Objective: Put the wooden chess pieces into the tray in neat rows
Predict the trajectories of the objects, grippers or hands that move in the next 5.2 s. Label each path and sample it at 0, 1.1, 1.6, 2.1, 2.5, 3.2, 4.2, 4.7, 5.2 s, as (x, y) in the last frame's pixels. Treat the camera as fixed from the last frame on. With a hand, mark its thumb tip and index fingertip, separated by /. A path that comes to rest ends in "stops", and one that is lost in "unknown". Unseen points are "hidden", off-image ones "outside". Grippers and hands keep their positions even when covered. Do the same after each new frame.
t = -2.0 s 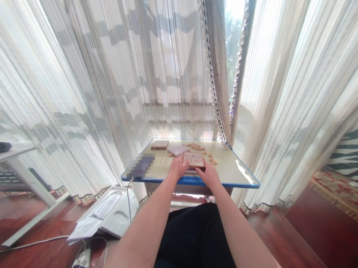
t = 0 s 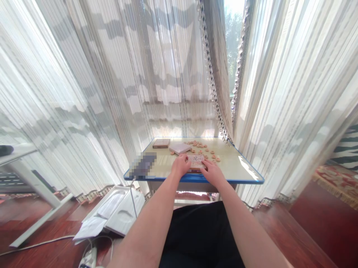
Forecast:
printed cardboard chess box: (195, 162) (194, 166) (195, 167) (198, 168) (205, 171) (231, 170) (230, 152) (220, 148) (218, 144)
left hand: (188, 161)/(188, 160) (190, 167)/(190, 160) (192, 168)/(191, 163) (197, 166)/(195, 159) (203, 171)/(201, 163) (227, 173)/(227, 165) (227, 153)/(225, 149) (218, 147)/(218, 144) (217, 144)/(216, 141)
right hand: (202, 168)/(201, 161) (198, 164)/(194, 159) (196, 169)/(195, 164) (201, 171)/(199, 165) (206, 172)/(203, 165) (233, 171)/(227, 166) (230, 150)/(228, 147) (220, 147)/(218, 145) (217, 145)/(215, 142)

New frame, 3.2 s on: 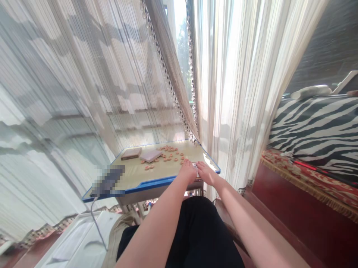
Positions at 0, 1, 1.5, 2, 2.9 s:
printed cardboard chess box: (195, 170) (196, 153) (189, 151) (187, 148) (184, 143)
left hand: (194, 173)/(194, 166) (195, 155)/(194, 151) (189, 151)/(188, 148) (187, 148)/(187, 145) (184, 145)/(184, 142)
right hand: (198, 170)/(194, 167) (197, 152)/(196, 149) (190, 151)/(188, 149) (187, 149)/(186, 146) (184, 142)/(183, 140)

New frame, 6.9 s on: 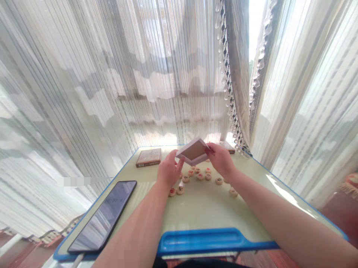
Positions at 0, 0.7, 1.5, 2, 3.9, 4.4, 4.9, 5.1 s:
white square cardboard tray: (194, 152) (191, 166) (210, 203) stops
left hand: (183, 158)/(180, 154) (173, 159)/(170, 166) (174, 156)/(175, 164) (172, 156)/(173, 163) (181, 165)/(185, 164) (188, 170)/(188, 167) (190, 170)/(188, 166) (192, 170)/(190, 164)
right hand: (207, 148)/(203, 150) (205, 160)/(197, 147) (221, 190)/(212, 181) (217, 167)/(213, 161) (231, 177)/(228, 174) (237, 194)/(223, 171) (221, 172)/(216, 167) (218, 164)/(212, 158)

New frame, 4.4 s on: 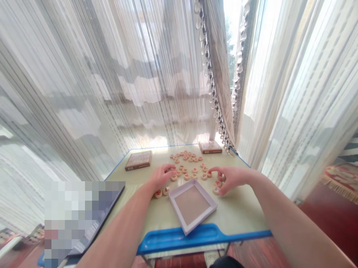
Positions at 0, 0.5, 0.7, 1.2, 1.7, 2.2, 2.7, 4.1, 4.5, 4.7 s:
left hand: (175, 172)/(177, 169) (177, 173)/(177, 168) (179, 172)/(178, 166) (177, 167)/(177, 164) (175, 168)/(177, 168) (175, 168)/(177, 167) (176, 168)/(177, 167) (183, 188)/(186, 189) stops
right hand: (219, 194)/(209, 171) (206, 173)/(202, 169) (203, 165)/(199, 160) (201, 167)/(198, 161) (201, 168)/(198, 163) (202, 169)/(199, 159) (201, 170)/(199, 164) (203, 164)/(198, 163) (203, 164)/(199, 163) (201, 166)/(198, 167)

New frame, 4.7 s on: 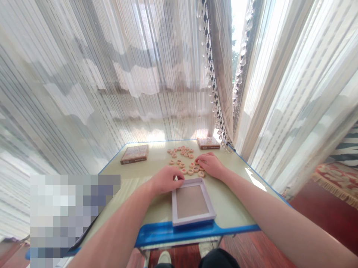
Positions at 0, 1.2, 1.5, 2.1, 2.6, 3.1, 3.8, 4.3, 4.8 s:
white square cardboard tray: (192, 201) (195, 202) (195, 200) (198, 197) (197, 198) (197, 198) (198, 202) stops
round wooden chess piece: hidden hidden hidden hidden (198, 165) (190, 173) (181, 194) (182, 188) (181, 187)
left hand: (182, 181)/(184, 184) (179, 183)/(178, 186) (179, 180)/(177, 184) (172, 182)/(176, 182) (174, 181)/(175, 182) (175, 181)/(176, 183) (178, 181)/(176, 185) stops
right hand: (198, 161)/(195, 162) (195, 163)/(194, 164) (199, 161)/(195, 160) (198, 163)/(196, 161) (198, 163)/(197, 160) (190, 176)/(189, 173) (183, 194)/(182, 194) (183, 189)/(182, 190) (182, 190)/(181, 188)

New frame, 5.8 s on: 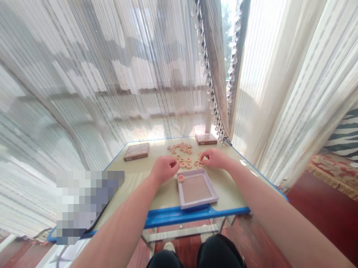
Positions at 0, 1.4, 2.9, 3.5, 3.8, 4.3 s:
round wooden chess piece: hidden (200, 162) (189, 183) (186, 184) stops
right hand: (202, 161)/(201, 161) (202, 163)/(200, 162) (191, 186)/(190, 181) (183, 179)/(180, 179) stops

